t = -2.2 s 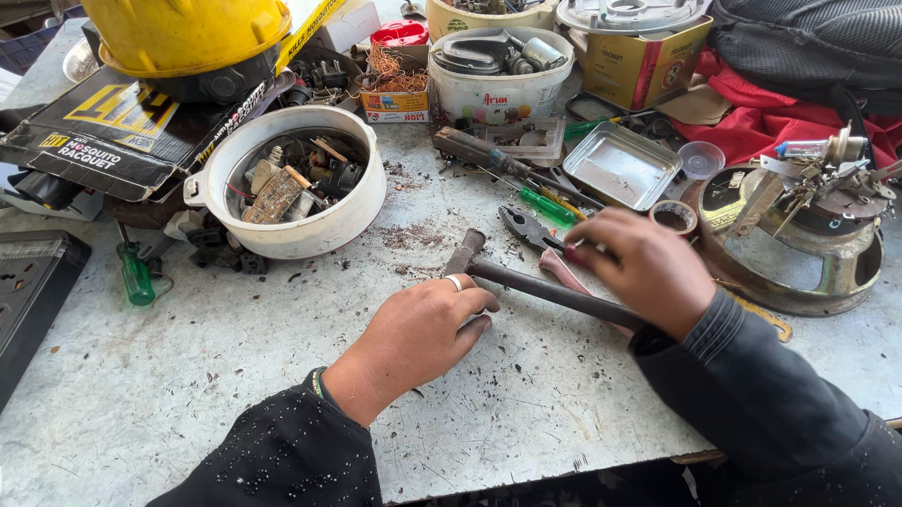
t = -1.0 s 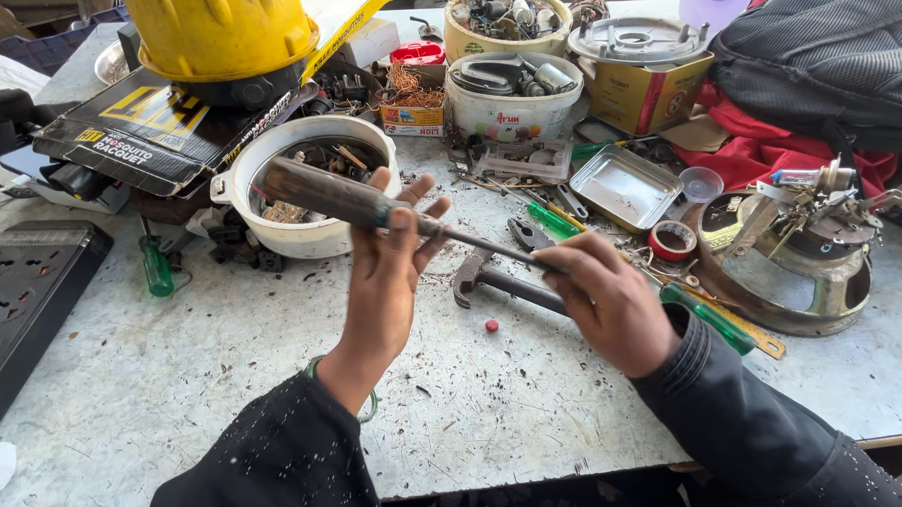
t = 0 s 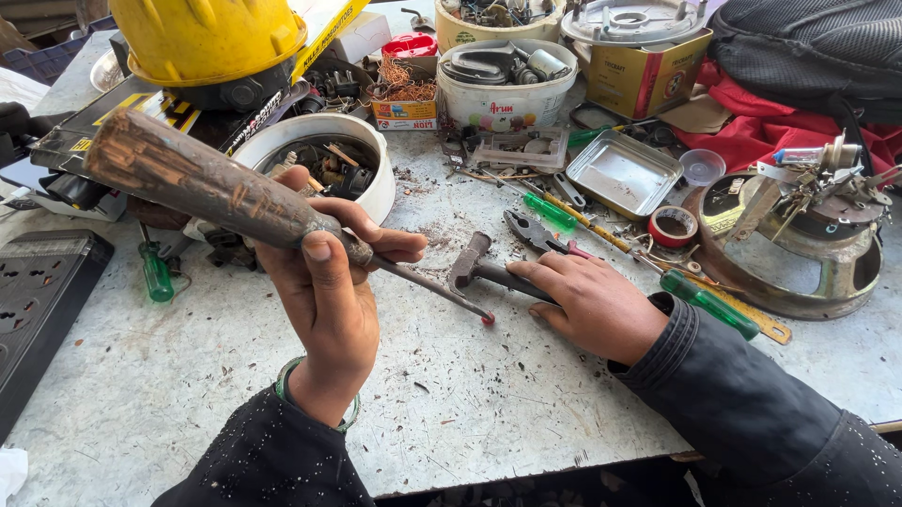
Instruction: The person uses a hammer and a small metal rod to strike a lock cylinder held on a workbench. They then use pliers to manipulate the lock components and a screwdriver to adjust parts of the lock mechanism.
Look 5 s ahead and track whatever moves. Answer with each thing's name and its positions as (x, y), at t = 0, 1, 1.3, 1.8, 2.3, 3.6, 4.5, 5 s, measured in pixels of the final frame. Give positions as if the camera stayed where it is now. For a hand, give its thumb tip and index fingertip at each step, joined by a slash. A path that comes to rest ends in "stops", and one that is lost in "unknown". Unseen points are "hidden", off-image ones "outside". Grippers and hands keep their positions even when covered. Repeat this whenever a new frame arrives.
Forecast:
large wooden-handled screwdriver: (310, 232) (312, 240) (315, 239) (353, 212) (463, 170) (490, 170) (307, 160) (272, 153)
metal claw hammer: (527, 286) (527, 286) (527, 286) (521, 286) (646, 203) outside (538, 231) (575, 252)
left hand: (316, 242)/(291, 183) (319, 251)/(290, 188) (323, 255)/(298, 191) (380, 225)/(367, 163) (493, 177)/(489, 126) (509, 175)/(511, 127) (348, 168)/(349, 184) (304, 147)/(320, 141)
right hand: (537, 316)/(506, 261) (536, 315)/(511, 264) (536, 316)/(509, 265) (540, 304)/(508, 263) (623, 230)/(631, 167) outside (538, 279)/(502, 204) (494, 267)/(494, 265)

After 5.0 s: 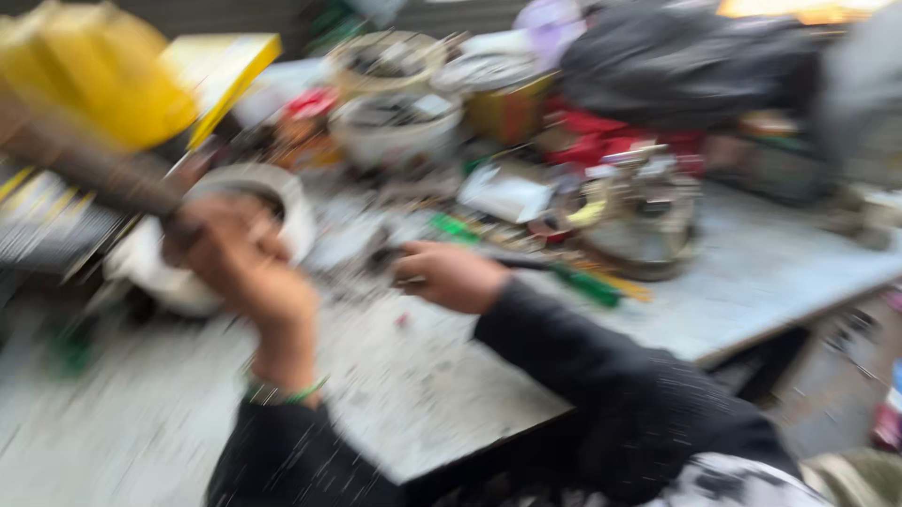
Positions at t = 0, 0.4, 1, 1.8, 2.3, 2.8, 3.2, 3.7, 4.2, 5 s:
large wooden-handled screwdriver: (162, 211) (163, 215) (174, 213) (181, 211) (203, 214) (232, 210) (255, 212) (258, 210) (264, 213) (296, 225)
metal claw hammer: (472, 261) (442, 257) stops
small red cylindrical part: (402, 321) (378, 328) (378, 328) (378, 329) (379, 329) (379, 329) (379, 329) (380, 329) (381, 330) hidden
left hand: (195, 200)/(212, 194) (169, 211)/(175, 169) (182, 210)/(188, 168) (195, 210)/(197, 164) (214, 215)/(238, 175) (248, 217)/(262, 177) (276, 218)/(283, 177) (280, 218)/(291, 187) (288, 220)/(295, 191) (278, 235)/(293, 185)
right hand: (407, 288)/(406, 285) (404, 330)/(386, 323) (387, 335)/(380, 325) (394, 335)/(380, 319) (395, 334)/(389, 318) (394, 334)/(391, 315) (394, 335)/(390, 316) (394, 335)/(392, 315) (393, 335)/(393, 316) (382, 337)/(384, 321)

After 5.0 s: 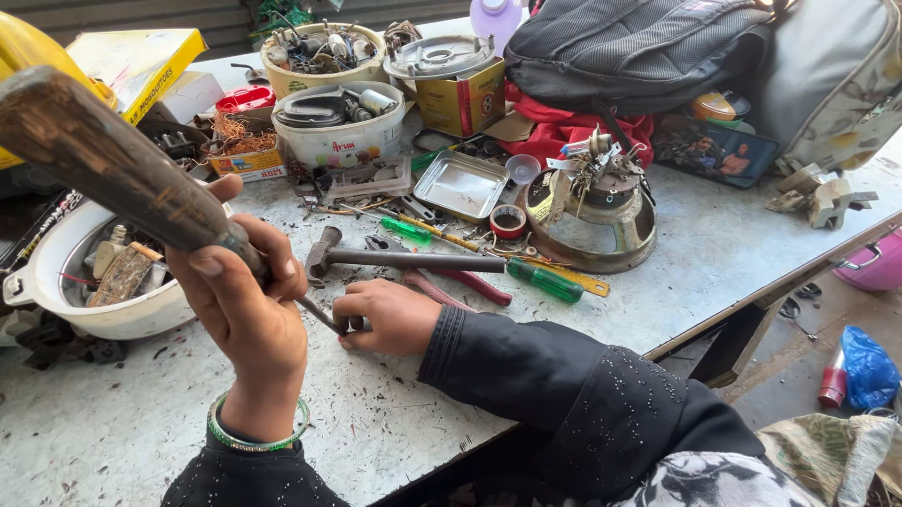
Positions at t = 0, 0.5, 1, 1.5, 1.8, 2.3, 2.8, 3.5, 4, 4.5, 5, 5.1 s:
large wooden-handled screwdriver: (225, 242) (218, 246) (214, 237) (221, 235) (219, 235) (224, 229) (236, 218) (255, 226) (247, 219) (248, 212) (305, 213) (300, 216)
metal claw hammer: (402, 259) (402, 259) (402, 259) (402, 259) (402, 259) (402, 259) (402, 259) (402, 259) (395, 260) (402, 258) (504, 60) (508, 46)
small red cylindrical part: hidden hidden hidden (339, 341) (339, 343) (336, 341) (321, 354) (340, 339) stops
left hand: (199, 256)/(223, 196) (205, 270)/(217, 208) (193, 256)/(218, 198) (209, 259)/(237, 195) (205, 256)/(230, 193) (220, 252)/(249, 193) (234, 246)/(252, 173) (253, 246)/(278, 201) (243, 244)/(296, 228) (250, 236)/(296, 237) (314, 233)/(337, 238) (310, 232)/(336, 241)
right hand: (343, 348)/(344, 331) (345, 349)/(346, 334) (344, 351)/(348, 335) (345, 350)/(343, 331) (346, 351)/(344, 334) (349, 350)/(337, 331) (367, 338)/(348, 326) (347, 348)/(348, 331) (372, 276)/(353, 254) (394, 263)/(365, 238) (522, 170)/(522, 120) (532, 158)/(526, 107)

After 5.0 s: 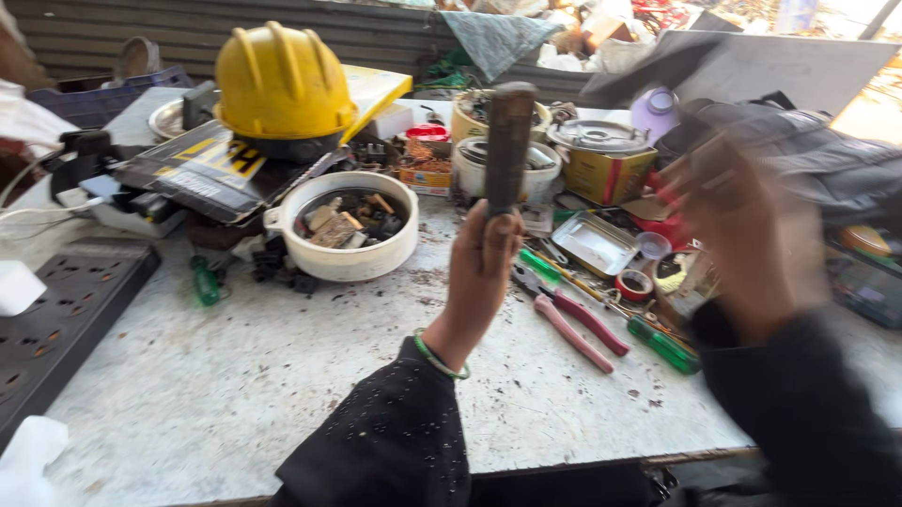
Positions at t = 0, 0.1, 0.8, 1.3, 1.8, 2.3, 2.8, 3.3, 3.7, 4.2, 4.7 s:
large wooden-handled screwdriver: (500, 204) (498, 205) (495, 204) (524, 222) (441, 191) (446, 191) (474, 236) (485, 206) (486, 238) (483, 304) (487, 306)
metal claw hammer: (684, 120) (693, 109) (781, 7) (653, 33) (614, 204) (530, 260) (532, 244) (532, 244) (532, 244) (532, 244) (537, 251)
small red cylindrical part: (511, 305) (511, 305) (511, 305) (511, 305) (511, 305) (511, 305) (553, 249) (559, 245) (555, 250) (557, 247) (544, 245)
left hand: (506, 220)/(515, 230) (507, 218)/(517, 231) (505, 214)/(513, 220) (537, 237)/(537, 235) (445, 200)/(467, 212) (450, 194)/(459, 194) (500, 238)/(471, 240) (501, 209)/(478, 207) (504, 247)/(478, 242) (491, 329)/(491, 293) (525, 253)/(524, 242)
right hand: (672, 213)/(683, 172) (684, 204)/(689, 161) (705, 170)/(688, 118) (721, 160)/(697, 104) (627, 225)/(594, 202) (509, 269)/(497, 259) (553, 249)/(535, 245) (552, 250)/(523, 246) (546, 262)/(528, 252) (544, 258)/(530, 244) (527, 257)/(525, 238)

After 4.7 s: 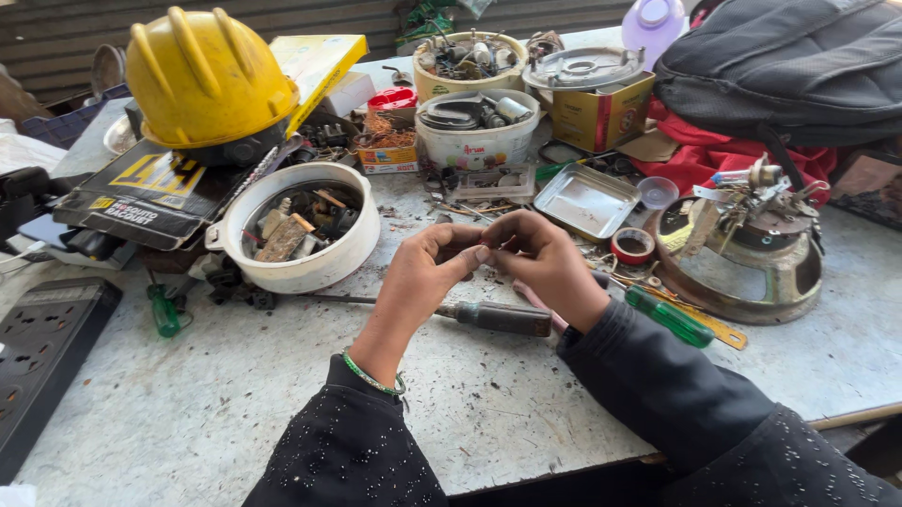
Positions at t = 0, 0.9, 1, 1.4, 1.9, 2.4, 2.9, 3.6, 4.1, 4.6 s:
metal claw hammer: (482, 253) (508, 257) (506, 257) (506, 237) (515, 247) stops
small red cylindrical part: (485, 248) hidden hidden hidden hidden hidden (446, 203) hidden hidden (387, 178)
red-handled pliers: (536, 299) (536, 299) (536, 299) (536, 299) (528, 276) (553, 271) (524, 228) (438, 280) (453, 273) (458, 261)
left hand: (484, 251)/(486, 237) (465, 247)/(468, 233) (465, 247)/(470, 233) (466, 276)/(478, 261) (461, 301)/(475, 296) (462, 275)/(460, 241) (430, 206)/(447, 200) (387, 228)/(388, 219) (374, 202)/(380, 179) (365, 191)/(373, 174)
right hand: (489, 254)/(486, 232) (514, 281)/(516, 256) (524, 283)/(516, 256) (532, 262)/(535, 239) (508, 281)/(533, 272) (557, 257)/(547, 239) (560, 228)/(546, 198) (459, 326)/(461, 288) (476, 316)/(449, 283) (491, 304)/(456, 273)

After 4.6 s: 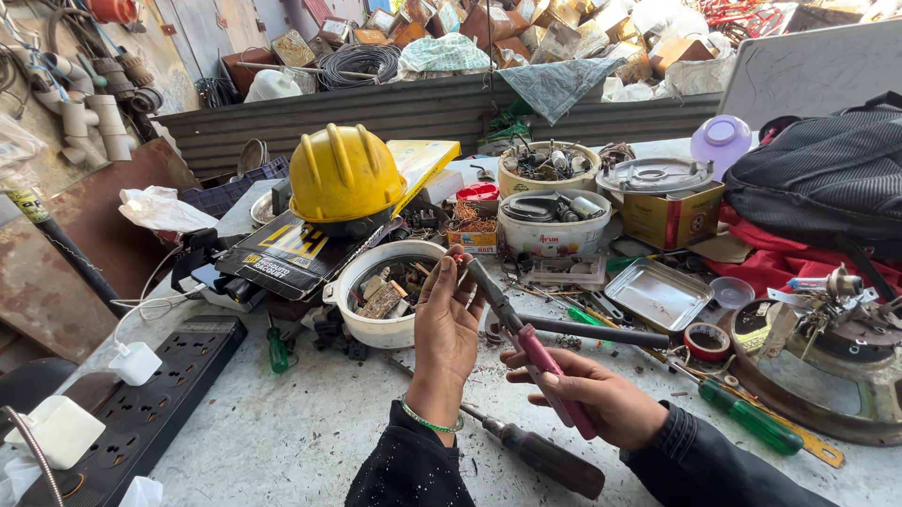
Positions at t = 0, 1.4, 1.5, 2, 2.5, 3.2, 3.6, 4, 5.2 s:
small red cylindrical part: (464, 256) (466, 261) (465, 260) (466, 261) hidden hidden (506, 279) (515, 284) (514, 288)
red-handled pliers: (521, 334) (523, 341) (521, 341) (524, 340) (546, 347) (562, 348) (555, 352) (559, 355) (598, 316)
left hand: (445, 266)/(452, 252) (453, 264)/(463, 259) (454, 264)/(464, 259) (453, 266)/(465, 260) (481, 272)/(490, 268) (496, 279)/(504, 266) (488, 277)/(516, 265) (504, 284)/(519, 272) (506, 287)/(512, 277)
right hand: (550, 379)/(518, 346) (567, 357)/(516, 344) (566, 358)/(516, 345) (568, 356)/(520, 345) (569, 388)/(536, 341) (533, 383)/(529, 375) (538, 386)/(533, 377) (546, 386)/(541, 378) (616, 328)/(609, 271)

